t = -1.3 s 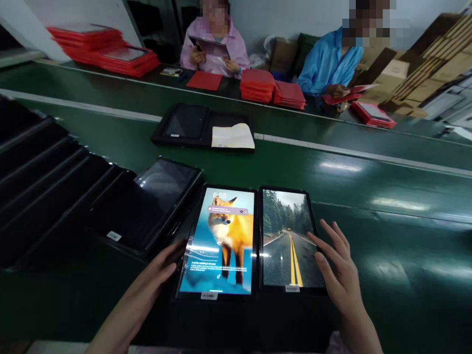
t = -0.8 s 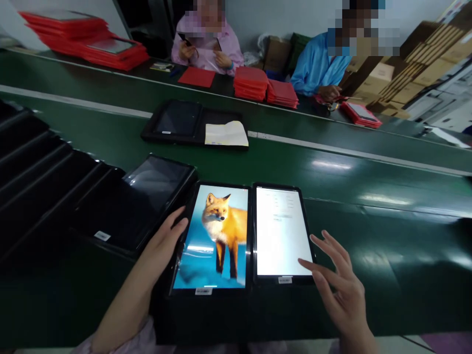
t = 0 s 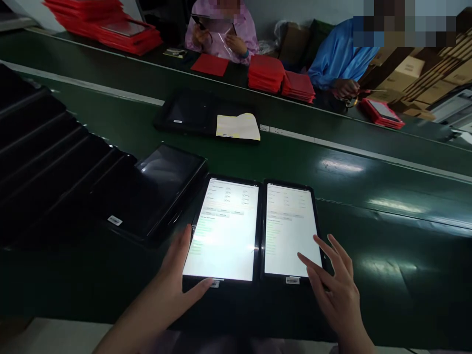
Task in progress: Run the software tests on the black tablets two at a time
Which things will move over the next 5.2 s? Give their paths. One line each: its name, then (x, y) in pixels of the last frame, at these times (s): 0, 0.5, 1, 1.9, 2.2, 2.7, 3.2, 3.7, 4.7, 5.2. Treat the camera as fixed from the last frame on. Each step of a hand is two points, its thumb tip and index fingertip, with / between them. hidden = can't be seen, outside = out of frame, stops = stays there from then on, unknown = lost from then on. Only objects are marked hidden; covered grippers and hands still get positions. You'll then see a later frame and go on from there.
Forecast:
left hand: (205, 264)/(183, 224) (202, 242)/(183, 216) (187, 258)/(185, 228) (185, 252)/(185, 227) (187, 249)/(187, 228) (181, 226)/(189, 221) (184, 215)/(187, 213) (183, 219)/(183, 216) (184, 219)/(184, 216) (194, 200)/(204, 197)
right hand: (310, 267)/(295, 258) (308, 278)/(290, 276) (283, 275)/(269, 273) (293, 267)/(276, 264) (290, 269)/(276, 269) (314, 235)/(300, 225) (316, 226)/(302, 218) (311, 236)/(297, 227) (310, 227)/(297, 219) (304, 222)/(289, 216)

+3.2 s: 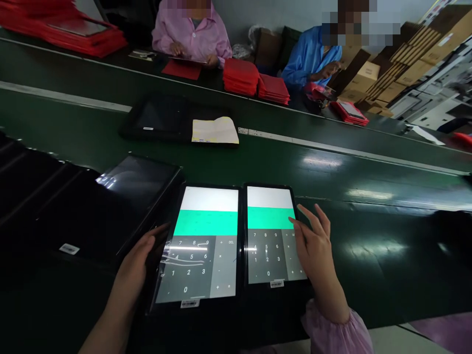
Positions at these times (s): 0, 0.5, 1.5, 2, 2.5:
left hand: (157, 229)/(162, 226) (157, 234)/(158, 230) (158, 233)/(159, 229) (166, 212)/(179, 206) (159, 219)/(178, 208)
right hand: (294, 224)/(282, 217) (290, 234)/(277, 227) (289, 225)/(277, 218) (281, 221)/(267, 217) (227, 226)/(220, 224)

